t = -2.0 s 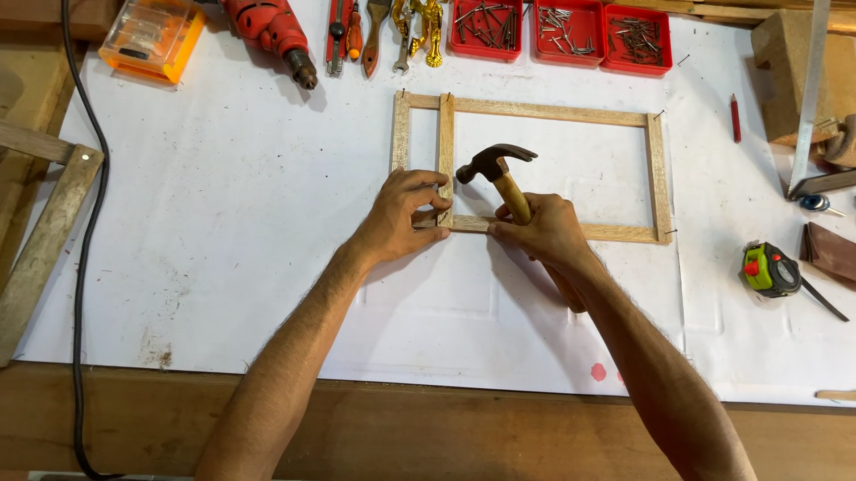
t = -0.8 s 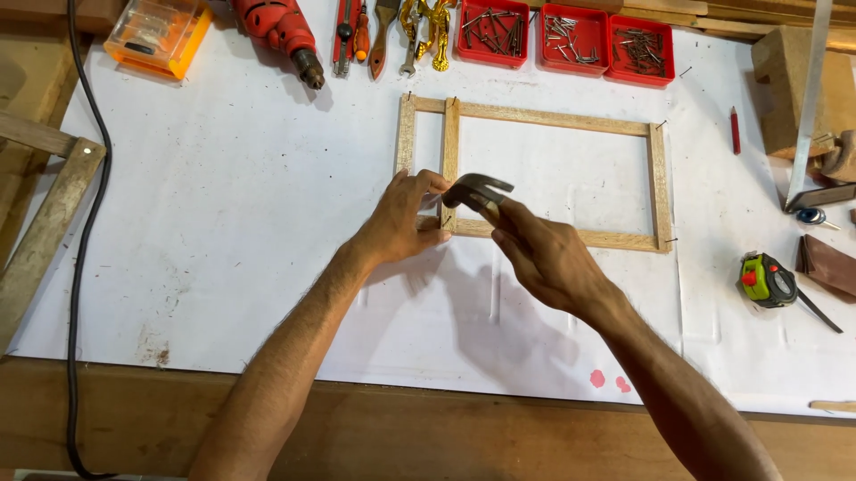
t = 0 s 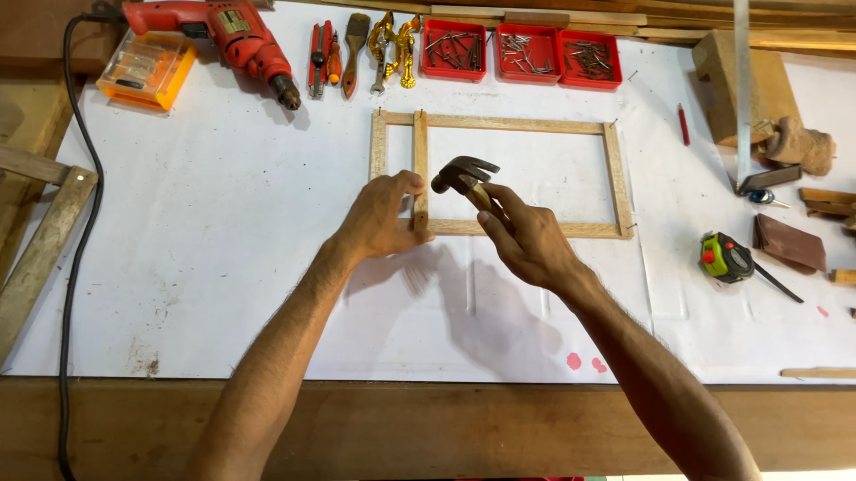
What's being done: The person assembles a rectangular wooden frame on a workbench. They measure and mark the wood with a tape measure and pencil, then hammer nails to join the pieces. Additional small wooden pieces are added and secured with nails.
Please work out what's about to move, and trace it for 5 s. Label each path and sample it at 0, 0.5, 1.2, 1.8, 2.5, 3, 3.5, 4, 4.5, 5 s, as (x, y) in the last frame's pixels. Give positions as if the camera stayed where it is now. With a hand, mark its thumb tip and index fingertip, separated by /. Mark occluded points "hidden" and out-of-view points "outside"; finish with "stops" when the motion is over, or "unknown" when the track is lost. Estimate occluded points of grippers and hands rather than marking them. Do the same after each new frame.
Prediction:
claw hammer with wooden handle: (492, 210) (638, 257) (699, 316) (706, 318) (706, 318) (706, 318) (706, 318) (697, 313) (688, 318) (683, 310)
rectangular wooden frame: (498, 175) (498, 175) (498, 175) (498, 175) (481, 171) (483, 173) (456, 186) stops
left hand: (430, 240)/(419, 185) (592, 228)/(601, 182) (628, 320)/(648, 278) (470, 243)/(469, 211) (389, 230)/(382, 217) (392, 237)/(385, 210) (488, 229)/(485, 204) (655, 293)/(658, 268) (649, 316)/(638, 294) (643, 307)/(637, 288)
right hand: (484, 216)/(485, 189) (630, 263)/(634, 232) (685, 319)/(695, 301) (503, 241)/(500, 225) (446, 233)/(436, 216) (456, 236)/(444, 214) (562, 250)/(561, 221) (684, 311)/(686, 281) (686, 327)/(688, 306) (677, 324)/(678, 301)

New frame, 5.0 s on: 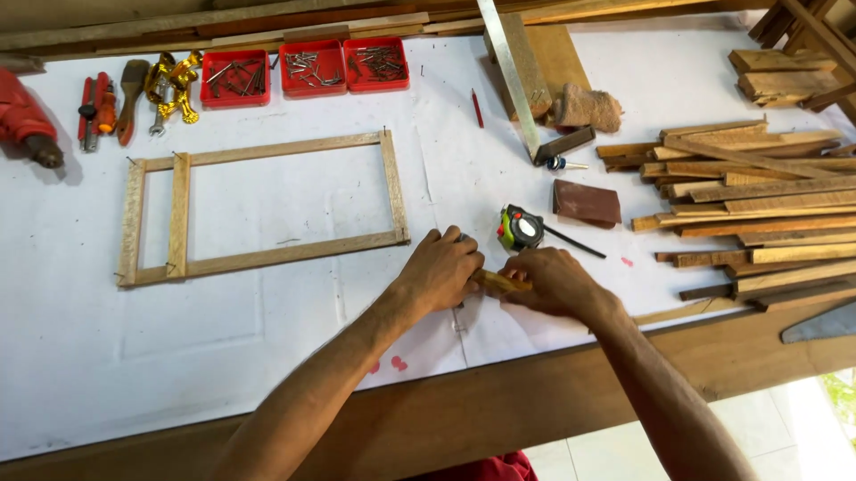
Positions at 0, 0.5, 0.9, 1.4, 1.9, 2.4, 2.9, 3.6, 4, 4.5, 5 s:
left hand: (474, 291)/(469, 273) (486, 271)/(477, 245) (473, 176)/(470, 158) (455, 139)/(452, 116) (509, 129)/(508, 106) (637, 133)/(645, 105) (745, 231)/(754, 201) (756, 244)/(749, 223) (755, 242)/(746, 221) (775, 259)/(798, 229) (822, 268)/(811, 255)
right hand: (505, 301)/(507, 278) (507, 284)/(512, 266) (491, 200)/(493, 188) (507, 148)/(508, 127) (565, 139)/(571, 117) (750, 154)/(767, 131) outside (809, 267)/(852, 226) (798, 263)/(831, 241) (792, 277)/(793, 263) (840, 271)/(848, 264)

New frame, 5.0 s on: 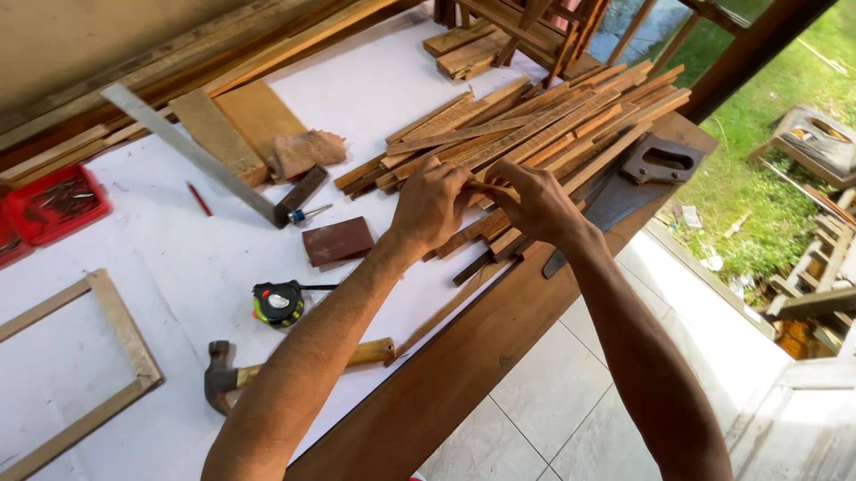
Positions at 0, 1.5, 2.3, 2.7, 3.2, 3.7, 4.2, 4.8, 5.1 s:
short flat wooden strip: (479, 188) outside outside outside (105, 281) (154, 279) (144, 280) stops
left hand: (478, 195)/(469, 188) outside outside outside (104, 248)/(95, 244) (155, 288)/(151, 262) (162, 289)/(144, 256) (178, 297)/(150, 264) (181, 295)/(155, 263)
right hand: (485, 193)/(490, 184) outside outside (72, 308)/(68, 301) (131, 280)/(138, 264) (171, 281)/(186, 269) (167, 283)/(184, 274) stops

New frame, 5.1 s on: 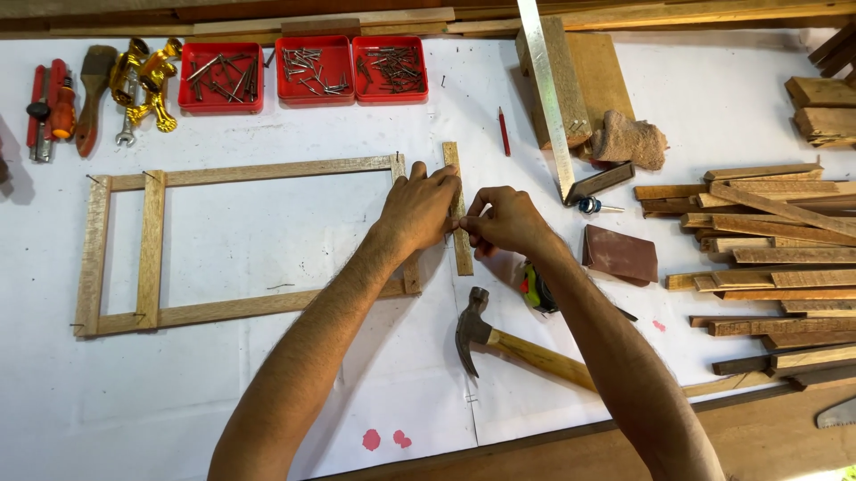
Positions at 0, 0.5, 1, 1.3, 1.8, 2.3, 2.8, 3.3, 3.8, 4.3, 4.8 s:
claw hammer with wooden handle: (530, 353) (530, 353) (509, 343) (407, 317) (152, 368) (153, 379) (99, 386) stops
green and black tape measure: (538, 287) (538, 287) (538, 287) (538, 287) (538, 287) (538, 287) (538, 287) (538, 287) (532, 272) (599, 236) (500, 204)
left hand: (452, 231)/(448, 187) (461, 270)/(456, 247) (445, 353)/(447, 309) (331, 334)/(328, 294) (59, 417)/(46, 384) (45, 414)/(36, 387) (123, 269)/(109, 263) (470, 237)/(470, 222) (512, 266)/(511, 244) (393, 191)/(387, 185) (460, 216)/(451, 206)
right hand: (462, 221)/(472, 224) (480, 317)/(488, 295) (488, 366)/(497, 354) (379, 349)/(380, 332) (120, 410)/(113, 382) (105, 413)/(92, 378) (244, 307)/(245, 268) (501, 295)/(511, 244) (523, 302)/(532, 250) (568, 239)/(576, 214) (478, 222)/(475, 206)

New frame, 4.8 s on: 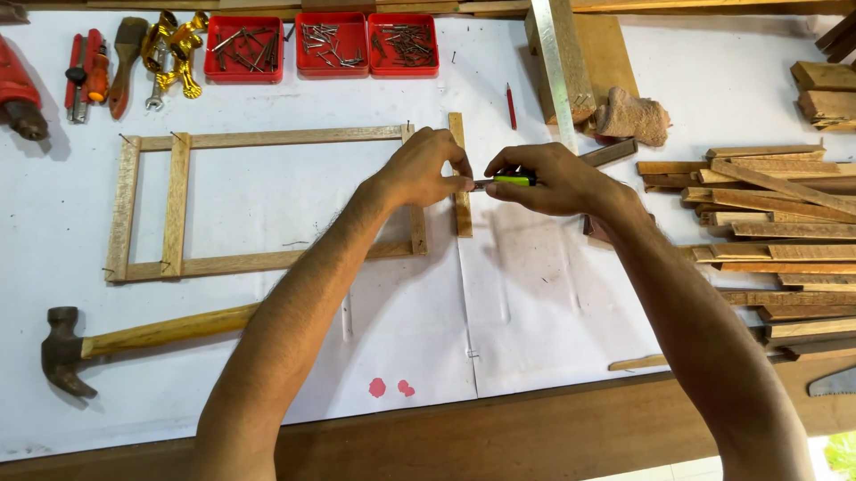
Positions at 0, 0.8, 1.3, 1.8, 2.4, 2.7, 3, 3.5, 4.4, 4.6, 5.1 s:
green and black tape measure: (514, 178) (523, 176) (523, 182) (517, 202) (527, 229) (519, 230) (513, 216) (507, 181) (490, 246) (490, 248) (538, 184)
left hand: (474, 189)/(466, 181) (462, 193)/(454, 189) (460, 196)/(454, 190) (458, 199)/(453, 191) (468, 176)/(462, 156) (473, 180)/(468, 170) (472, 172)/(466, 171) (502, 152)/(498, 161) (473, 116)/(462, 114) (473, 114)/(461, 112) (497, 113)/(483, 115)
right hand: (491, 193)/(490, 181) (501, 193)/(495, 178) (502, 200)/(496, 181) (495, 217)/(492, 193) (504, 208)/(520, 192) (511, 194)/(513, 192) (513, 181)/(509, 180) (523, 146)/(507, 151) (480, 207)/(486, 236) (479, 207)/(491, 238) (529, 148)/(524, 161)

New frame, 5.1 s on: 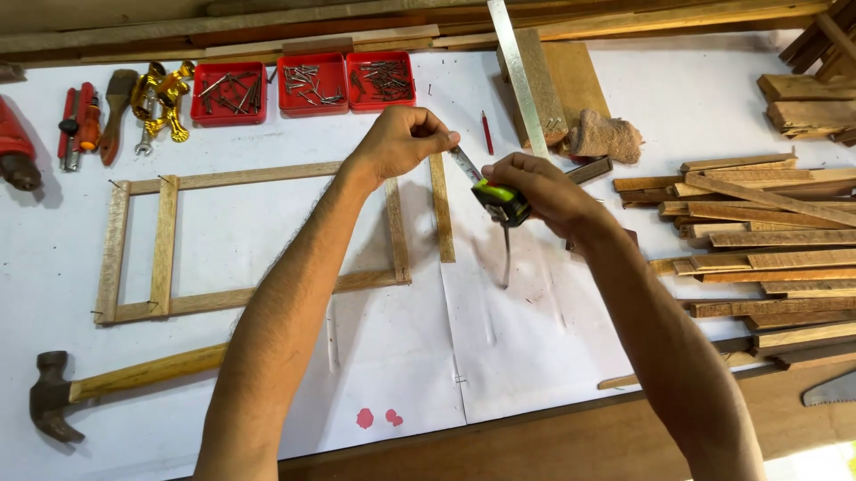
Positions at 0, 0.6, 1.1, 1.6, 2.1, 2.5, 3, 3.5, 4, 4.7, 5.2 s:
green and black tape measure: (500, 202) (493, 192) (492, 195) (473, 200) (280, 245) (32, 358) outside outside stops
left hand: (457, 138)/(445, 141) (440, 204)/(427, 204) (439, 202)/(426, 201) (453, 244)/(454, 186) (286, 295)/(260, 234) (27, 413)/outside (7, 410)/outside (22, 407)/outside (79, 289)/(24, 258) (387, 239)/(377, 201) (429, 280)/(416, 210)
right hand: (488, 168)/(487, 181) (474, 204)/(483, 192) (479, 206)/(477, 179) (455, 203)/(466, 148) (261, 262)/(254, 194) (50, 403)/outside (6, 411)/outside (44, 389)/outside (94, 299)/(72, 236) (415, 231)/(419, 206) (435, 248)/(435, 216)

